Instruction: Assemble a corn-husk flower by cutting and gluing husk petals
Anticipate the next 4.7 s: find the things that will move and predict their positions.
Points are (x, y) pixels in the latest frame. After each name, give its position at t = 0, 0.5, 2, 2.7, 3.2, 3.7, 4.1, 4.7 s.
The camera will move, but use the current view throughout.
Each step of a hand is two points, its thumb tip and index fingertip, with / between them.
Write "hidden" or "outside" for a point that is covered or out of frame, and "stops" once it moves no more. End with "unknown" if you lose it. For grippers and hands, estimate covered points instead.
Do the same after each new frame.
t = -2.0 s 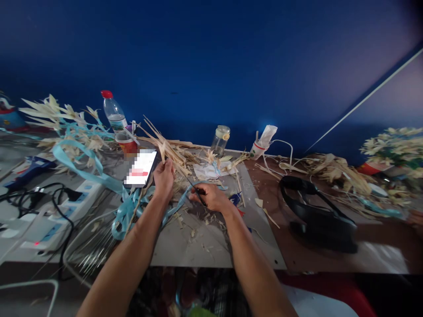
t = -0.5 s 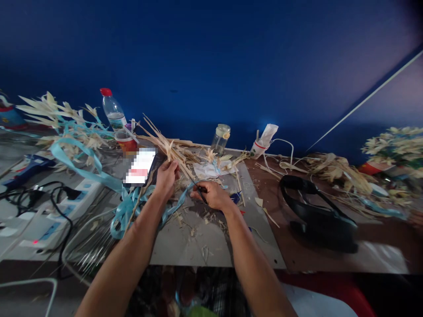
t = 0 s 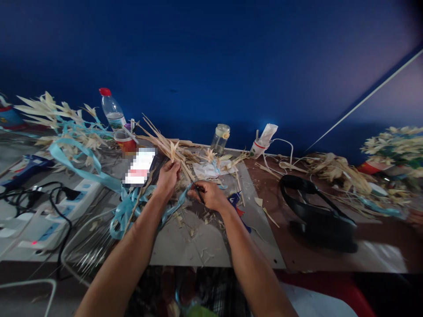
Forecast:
corn-husk flower: (173, 152) (172, 152) (180, 156) (191, 158) (196, 161) (205, 165) (209, 166) (210, 165)
left hand: (182, 162)/(178, 170) (184, 162)/(181, 168) (194, 167)/(191, 168) (196, 168)/(200, 172) (194, 168)/(195, 172) (203, 175)/(201, 174) (208, 178)/(204, 175) (205, 175)/(202, 176)
right hand: (191, 193)/(192, 195) (192, 188)/(193, 188) (208, 172)/(207, 168) (208, 174)/(207, 173) stops

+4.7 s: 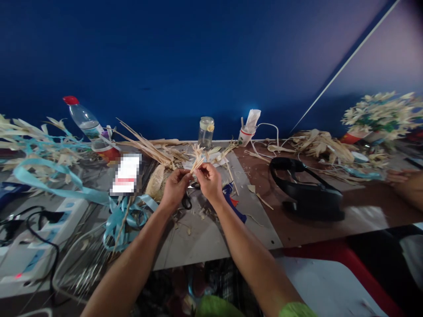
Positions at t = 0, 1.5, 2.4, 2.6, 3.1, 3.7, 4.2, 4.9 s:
corn-husk flower: (196, 162) (193, 161) (179, 159) (183, 163) (182, 164) (175, 163) stops
long narrow husk strip: (232, 178) (232, 178) (232, 178) (232, 178) (232, 178) (232, 178) (234, 169) (236, 159)
left hand: (193, 173)/(190, 174) (189, 173)/(184, 173) (185, 169)/(185, 170) (189, 171)/(188, 174) (191, 173)/(187, 178) (185, 170)/(180, 174) (185, 170)/(181, 174) (185, 170)/(178, 177)
right hand: (195, 170)/(197, 171) (201, 166)/(198, 169) (203, 164)/(203, 173) (200, 166)/(200, 176) (199, 166)/(198, 173) (194, 175)/(189, 173) (223, 153)/(221, 156) (231, 148)/(226, 143)

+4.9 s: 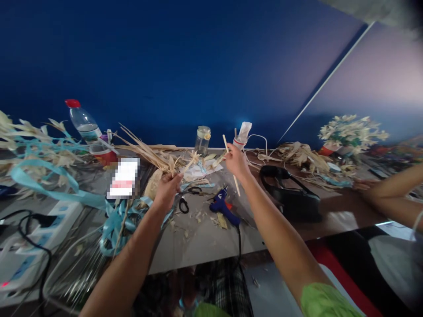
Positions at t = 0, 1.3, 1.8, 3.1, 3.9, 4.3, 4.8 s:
corn-husk flower: (174, 166) (180, 166) (179, 166) (183, 165) (184, 164) (187, 165) (192, 170)
long narrow husk strip: (231, 165) (188, 174) hidden hidden hidden hidden hidden
left hand: (185, 174)/(178, 180) (187, 177)/(185, 182) (186, 177)/(182, 181) (186, 172)/(190, 176) (184, 176)/(183, 171) (187, 177)/(185, 175) (192, 181)/(192, 177)
right hand: (226, 155)/(222, 150) (189, 171)/(190, 187) (194, 169)/(197, 185) (196, 169)/(196, 176) (200, 172)/(199, 178) (198, 168)/(197, 176) (197, 169)/(196, 178)

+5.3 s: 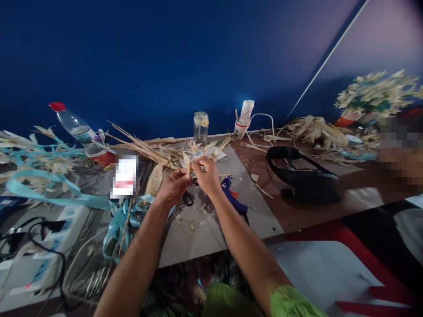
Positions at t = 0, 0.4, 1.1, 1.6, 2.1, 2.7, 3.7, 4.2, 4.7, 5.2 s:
corn-husk flower: (188, 164) (188, 164) (182, 162) (181, 162) (180, 161) (172, 156) (176, 157) stops
blue hot glue gun: (229, 191) (229, 191) (229, 191) (224, 194) (256, 175) (206, 173) (209, 170) (210, 169) (212, 168) (210, 171)
left hand: (191, 177)/(188, 174) (190, 177)/(189, 174) (185, 174)/(182, 173) (184, 174)/(180, 173) (183, 172)/(180, 172) (176, 168)/(173, 169) stops
right hand: (192, 162)/(195, 172) (191, 163)/(194, 173) (213, 177)/(213, 170) (227, 202)/(230, 186) (260, 170)/(246, 169) (208, 170)/(202, 172) (203, 178)/(209, 184) (204, 178)/(209, 183) (205, 176)/(211, 182) (203, 179)/(210, 184)

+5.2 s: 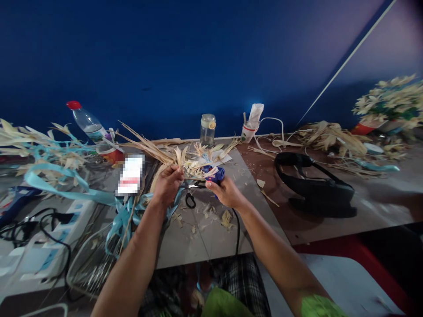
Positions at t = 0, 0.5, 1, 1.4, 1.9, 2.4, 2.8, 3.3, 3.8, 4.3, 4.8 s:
corn-husk flower: (180, 158) (178, 159) (179, 158) (186, 161) (185, 163) (188, 163) (190, 162) (196, 164) stops
blue hot glue gun: (214, 175) (228, 166) (223, 172) (225, 186) stops
left hand: (182, 170)/(179, 170) (181, 169)/(177, 170) (183, 170)/(177, 170) (189, 173)/(185, 172) (189, 172)/(185, 174) (188, 175)/(189, 176) (185, 174)/(187, 176) (191, 176)/(192, 180) (189, 176)/(190, 178) (191, 177)/(190, 182) (191, 176)/(191, 177)
right hand: (206, 182)/(214, 188) (219, 169)/(225, 180) (221, 177)/(232, 165) (200, 176)/(194, 169) (192, 181)/(185, 169) (192, 183)/(185, 171) (203, 167)/(199, 169) (203, 165)/(202, 173) (206, 167)/(211, 158) (198, 173)/(196, 174) (201, 175)/(199, 164)

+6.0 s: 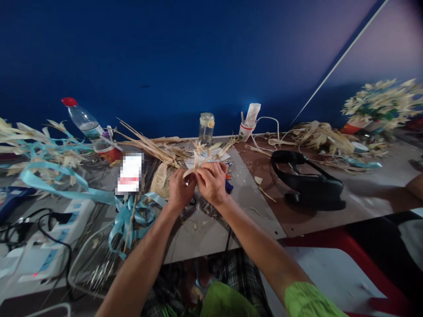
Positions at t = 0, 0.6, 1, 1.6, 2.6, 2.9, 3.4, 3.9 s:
left hand: (191, 176)/(192, 179) (192, 170)/(192, 173) (196, 171)/(197, 174) (199, 173)/(196, 181) (191, 168)/(188, 172) (188, 167)/(185, 174) (190, 168)/(186, 175) (185, 164)/(190, 172)
right hand: (197, 174)/(195, 174) (209, 165)/(205, 167) (199, 171)/(197, 167) (199, 172)/(200, 174) (191, 179)/(193, 182) (191, 178)/(193, 181) (193, 178)/(194, 180) (196, 176)/(198, 175)

